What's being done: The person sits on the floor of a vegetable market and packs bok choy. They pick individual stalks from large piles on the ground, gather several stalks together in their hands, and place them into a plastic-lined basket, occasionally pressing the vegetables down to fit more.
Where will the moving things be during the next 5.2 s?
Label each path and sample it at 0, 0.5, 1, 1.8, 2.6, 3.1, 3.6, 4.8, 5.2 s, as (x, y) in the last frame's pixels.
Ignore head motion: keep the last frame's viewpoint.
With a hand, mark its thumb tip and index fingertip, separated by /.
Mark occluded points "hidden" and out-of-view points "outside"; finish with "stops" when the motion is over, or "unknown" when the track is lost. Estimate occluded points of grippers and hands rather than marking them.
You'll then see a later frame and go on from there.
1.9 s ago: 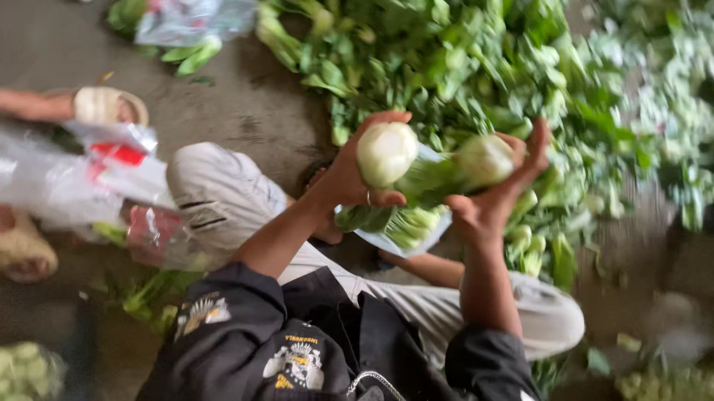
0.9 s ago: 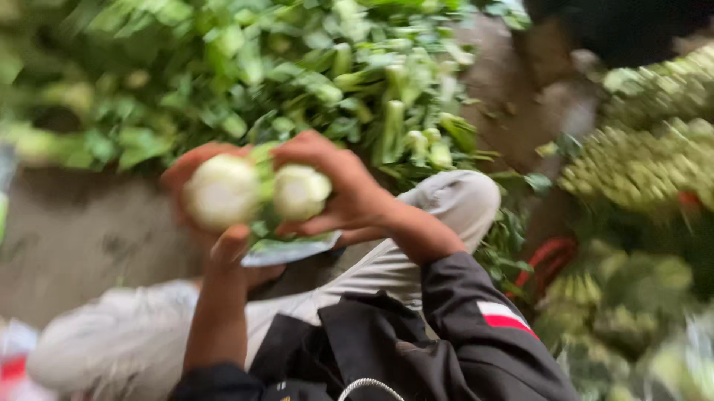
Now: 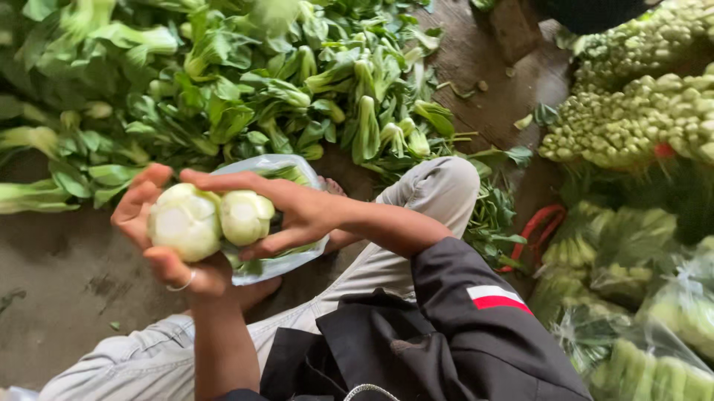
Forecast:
bunch of bok choy: (210, 221) (247, 172) (224, 192) (256, 165) (439, 104) (385, 102) (366, 113) (219, 193) (194, 183)
left hand: (156, 259)/(154, 190) (272, 235)/(164, 159) (259, 244)/(232, 202) (282, 225)/(272, 194) (201, 96)/(201, 92) unknown
right hand: (250, 261)/(208, 175) (254, 208)/(253, 118) (259, 231)/(228, 127) (280, 190)/(211, 154) (486, 97)/(446, 73) (401, 118)/(363, 90) (379, 141)/(335, 99) (270, 256)/(197, 147) (232, 256)/(177, 140)

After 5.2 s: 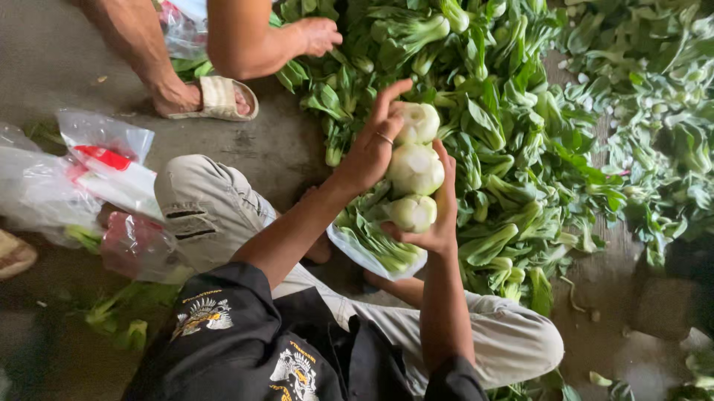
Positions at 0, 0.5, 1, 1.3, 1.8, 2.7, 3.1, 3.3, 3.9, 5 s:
bunch of bok choy: (414, 169) (418, 187) (488, 228) (557, 252) (489, 266) (489, 249) (429, 254) (429, 258) (561, 334) (570, 331)
left hand: (397, 121)/(410, 91) (395, 145)/(434, 107) (485, 263)/(499, 156) (554, 272)/(543, 203) (479, 281)/(464, 230) (434, 292)/(432, 200) (409, 303)/(427, 222) (395, 313)/(408, 226) (401, 267)/(412, 240) unknown
right hand: (386, 230)/(437, 140) (371, 230)/(458, 145) (392, 243)/(467, 184) (447, 274)/(514, 223) (438, 292)/(504, 258) (472, 265)/(525, 246) (411, 254)/(461, 245) (422, 255)/(454, 244) (584, 371)/(594, 317) (594, 390)/(597, 323)

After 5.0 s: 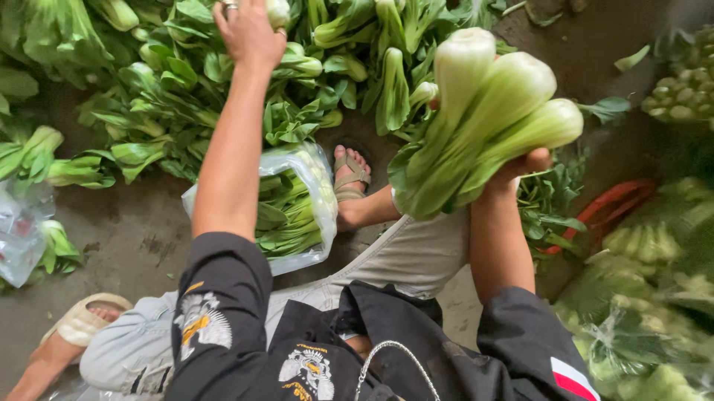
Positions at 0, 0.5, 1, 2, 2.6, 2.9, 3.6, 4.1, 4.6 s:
bunch of bok choy: (485, 123) (474, 146) (282, 240) (239, 214) outside hidden hidden hidden hidden
bunch of bok choy: hidden hidden (242, 249) (234, 246) (245, 239) (228, 246) (189, 239) (144, 283) (170, 264)
right hand: (543, 168)/(510, 77) (519, 178)/(479, 86) (321, 287)/(271, 210) (267, 239)/(224, 196) outside outside (210, 231)/(196, 188) (150, 310)/(128, 253) (358, 35)/(404, 37)

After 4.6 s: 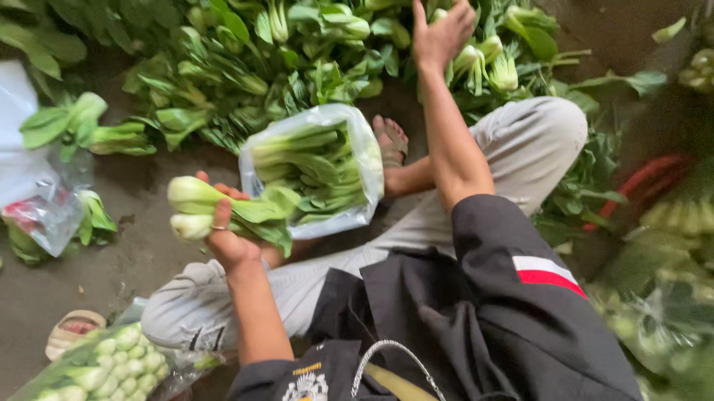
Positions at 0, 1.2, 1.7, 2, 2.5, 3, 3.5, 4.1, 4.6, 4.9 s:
bunch of bok choy: (229, 209) (249, 208) (215, 226) (188, 263) (215, 204) (244, 197) (248, 187) (259, 167) (254, 176) (247, 174)
left hand: (225, 201)/(196, 175) (280, 206)/(218, 183) (214, 224)/(203, 204) (181, 259)/(163, 239) (225, 203)/(205, 180) (278, 198)/(234, 168) (276, 200)/(238, 175) (283, 194)/(267, 176) (280, 204)/(271, 189) (281, 189)/(267, 174)
right hand: outside (270, 193)/(238, 155) (268, 46)/(254, 29) unknown

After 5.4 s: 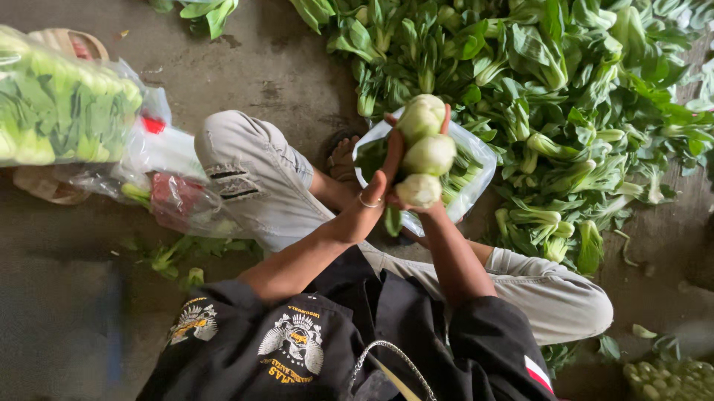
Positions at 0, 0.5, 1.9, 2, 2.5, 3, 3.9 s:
bunch of bok choy: (424, 154) (459, 167) (408, 163) (400, 166) (410, 165) stops
clear plastic bag of bok choy: (430, 173) (425, 166) (419, 174) (419, 180) (421, 170) (419, 174) (412, 175)
left hand: (384, 177)/(406, 132) (383, 156)/(357, 146) (379, 125)/(378, 122) (371, 139)/(359, 122) (353, 194)/(353, 168) (351, 197)/(351, 170) (422, 196)/(428, 161)
right hand: (394, 191)/(429, 126) (445, 205)/(503, 131) (395, 158)/(398, 131) (391, 172)/(389, 150) (358, 194)/(367, 180) (355, 188)/(364, 177) (446, 202)/(471, 193)

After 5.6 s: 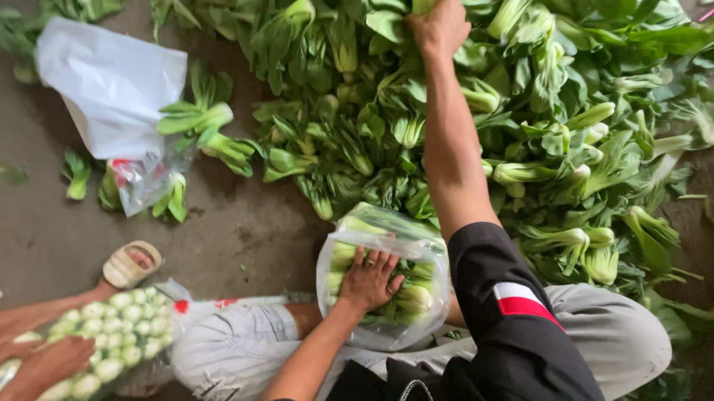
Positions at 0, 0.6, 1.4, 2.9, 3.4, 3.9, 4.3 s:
bunch of bok choy: (415, 13) (499, 229) (426, 329) (407, 326) (397, 392) (309, 352) (331, 337)
bok choy stalk: hidden hidden hidden hidden hidden (513, 188) (536, 183)
left hand: (401, 276)/(396, 247) (396, 275)/(392, 242) (396, 343)/(373, 262) (431, 370)/(400, 304) outside/(418, 356) (291, 351)/(310, 313) (324, 348)/(327, 298)
right hand: (408, 4)/outside (471, 222)/(496, 185) (497, 364)/(514, 257) (451, 355)/(449, 277) outside/(442, 372) (516, 197)/(530, 157) (533, 189)/(566, 166)

